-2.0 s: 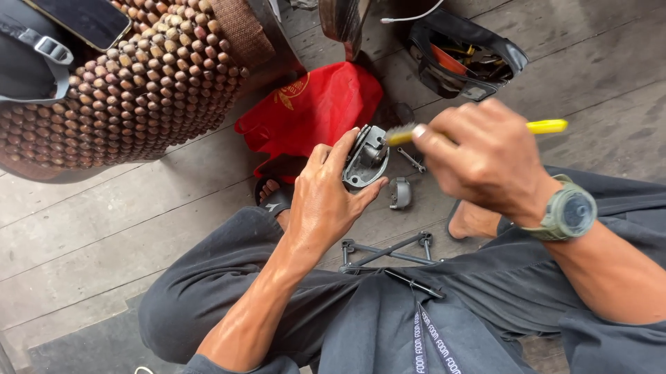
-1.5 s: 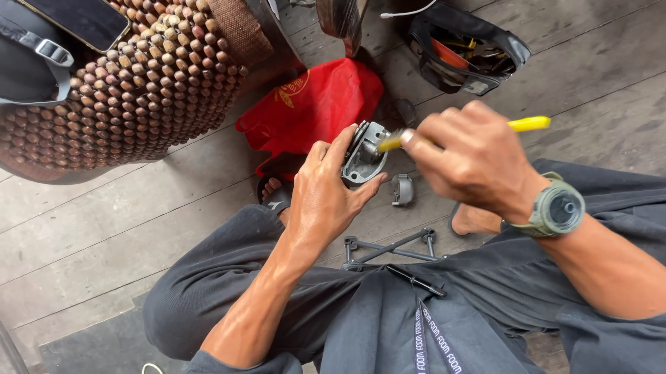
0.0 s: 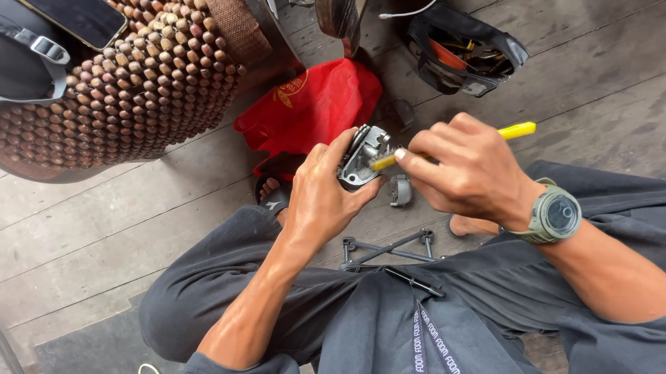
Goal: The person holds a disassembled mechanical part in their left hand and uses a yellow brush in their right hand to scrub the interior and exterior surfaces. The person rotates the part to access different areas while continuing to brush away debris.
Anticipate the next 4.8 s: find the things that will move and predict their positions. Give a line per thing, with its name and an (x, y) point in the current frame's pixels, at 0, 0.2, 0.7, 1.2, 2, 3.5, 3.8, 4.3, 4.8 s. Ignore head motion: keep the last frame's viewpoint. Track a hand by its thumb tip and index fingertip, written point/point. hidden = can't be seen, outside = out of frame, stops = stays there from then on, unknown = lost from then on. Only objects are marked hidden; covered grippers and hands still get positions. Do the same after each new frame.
gray metal mechanical part: (363, 158) (367, 161) (370, 163) (381, 163) (374, 159) stops
yellow-handled brush: (450, 146) (473, 123) (459, 136) (496, 100) (474, 116) (481, 108) (486, 105) (504, 89) (524, 74)
left hand: (378, 181)/(357, 127) (389, 184)/(362, 134) (393, 184)/(375, 141) (392, 180)/(383, 144) (392, 182)/(375, 138) (383, 183)/(374, 126) (382, 184)/(373, 127) (376, 184)/(370, 126) (372, 188)/(369, 127)
right hand: (407, 160)/(403, 155) (425, 127)/(421, 129) (421, 146)/(417, 154) (442, 106)/(454, 123) (434, 133)/(427, 139) (437, 133)/(438, 139) (441, 125)/(439, 135) (452, 117)/(449, 120) (475, 101)/(469, 97)

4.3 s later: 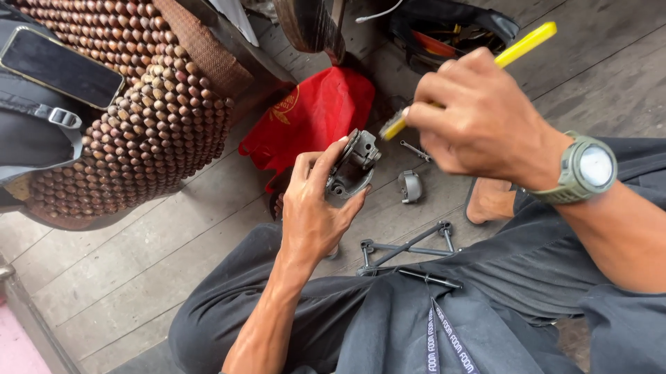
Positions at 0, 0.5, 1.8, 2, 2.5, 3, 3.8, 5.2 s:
gray metal mechanical part: (352, 166) (347, 171) (337, 214) (340, 211) (337, 204) (334, 203) (328, 200) (326, 201)
yellow-handled brush: (467, 81) (471, 69) (417, 161) (416, 163) (440, 130) (416, 146) (418, 159) (416, 163)
left hand: (363, 192)/(345, 138) (356, 199)/(337, 144) (358, 228)/(319, 190) (361, 223)/(325, 189) (374, 216)/(309, 169) (348, 211)/(310, 169) (352, 208)/(307, 174) (342, 207)/(305, 176)
right hand: (422, 116)/(419, 120) (431, 102)/(422, 100) (395, 194)/(400, 205) (401, 199)/(397, 208) (407, 155)/(404, 154) (386, 175)/(383, 171) (377, 184)/(388, 183) (375, 189)/(390, 189)

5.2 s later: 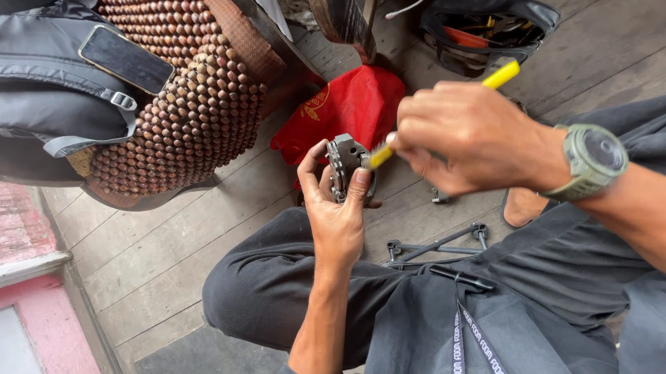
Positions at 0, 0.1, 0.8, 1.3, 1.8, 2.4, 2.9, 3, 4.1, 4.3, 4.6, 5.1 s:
gray metal mechanical part: (349, 166) (350, 166) (377, 178) (391, 187) (392, 189) (393, 190) (393, 190) (390, 189) (382, 182) stops
yellow-handled brush: (440, 115) (440, 114) (463, 69) (454, 89) (450, 89) (434, 101) (440, 87) (429, 108) (430, 109) (430, 108) (435, 95) (441, 92)
left hand: (364, 170)/(329, 144) (365, 171)/(331, 144) (360, 168)/(377, 150) (373, 169)/(406, 154) (375, 171)/(402, 165) (378, 174)/(399, 172) (379, 172)/(398, 169) (379, 172)/(395, 171) (368, 170)/(384, 167) stops
right hand: (397, 145)/(413, 146) (398, 144)/(415, 147) (405, 103)/(421, 113) (405, 135)/(425, 141) (415, 132)/(424, 142) (416, 150)/(424, 158) (427, 133)/(427, 145) (416, 154)/(421, 170) (415, 133)/(415, 149) (410, 149)/(409, 159) (421, 129)/(415, 144) (418, 131)/(416, 145)

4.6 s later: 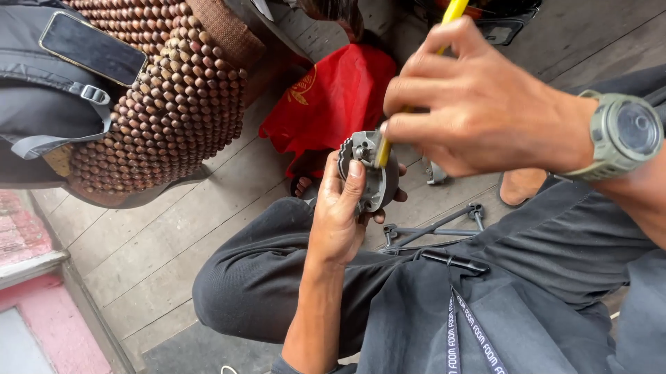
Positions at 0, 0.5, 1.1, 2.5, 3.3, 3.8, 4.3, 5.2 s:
gray metal mechanical part: (369, 171) (370, 173) (368, 169) (355, 164) stops
left hand: (357, 159)/(368, 155) (358, 162)/(368, 156) (361, 164)/(364, 153) (370, 168)/(333, 136) (368, 169)/(334, 138) (366, 168)/(332, 138) (368, 168)/(331, 136) (374, 172)/(332, 135)
right hand: (407, 114)/(400, 131) (403, 117)/(402, 132) (399, 136)/(396, 146) (409, 118)/(407, 133) (405, 130)/(410, 144) (399, 132)/(403, 141) (404, 126)/(409, 136) (406, 130)/(407, 145)

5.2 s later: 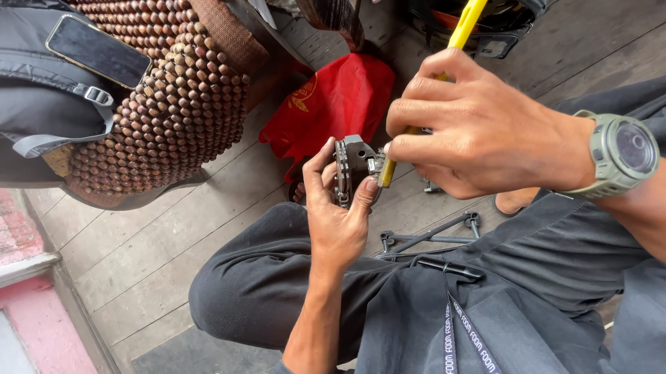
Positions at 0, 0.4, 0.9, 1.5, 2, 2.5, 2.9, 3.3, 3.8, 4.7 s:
gray metal mechanical part: (355, 167) (357, 167) (358, 163) (369, 161) (380, 155) stops
yellow-handled brush: (430, 90) (430, 94) (431, 96) (436, 92) (452, 111) (453, 101) (459, 89) (455, 94) (453, 101) (463, 83)
left hand: (374, 178)/(333, 141) (375, 175)/(337, 141) (379, 171)/(338, 139) (390, 170)/(354, 138) (400, 163)/(364, 131) stops
right hand: (406, 137)/(406, 151) (404, 144)/(406, 155) (406, 148)/(405, 157) (413, 135)/(403, 144) (432, 150)/(422, 161) (429, 144)/(419, 155) (432, 132)/(423, 143) (423, 140)/(416, 147) (429, 142)/(417, 153) (428, 128)/(420, 138)

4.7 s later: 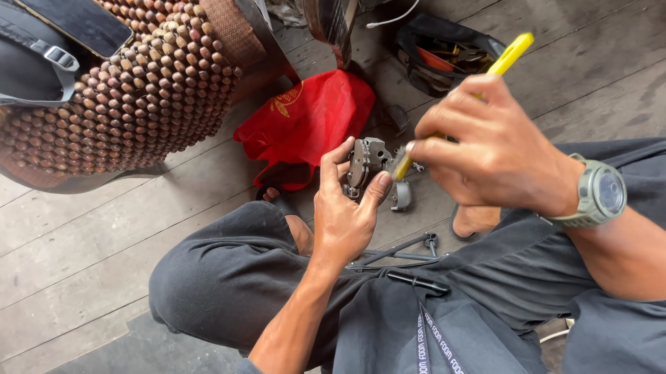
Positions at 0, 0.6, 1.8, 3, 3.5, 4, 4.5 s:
yellow-handled brush: (460, 107) (465, 103) (452, 121) (464, 103) (457, 115) (452, 121) (458, 116)
right hand: (424, 143)/(415, 151) (427, 138)/(421, 148) (415, 158)/(412, 167) (425, 138)/(418, 147) (414, 154)/(412, 161) (415, 156)/(410, 166) (417, 151)/(415, 159)

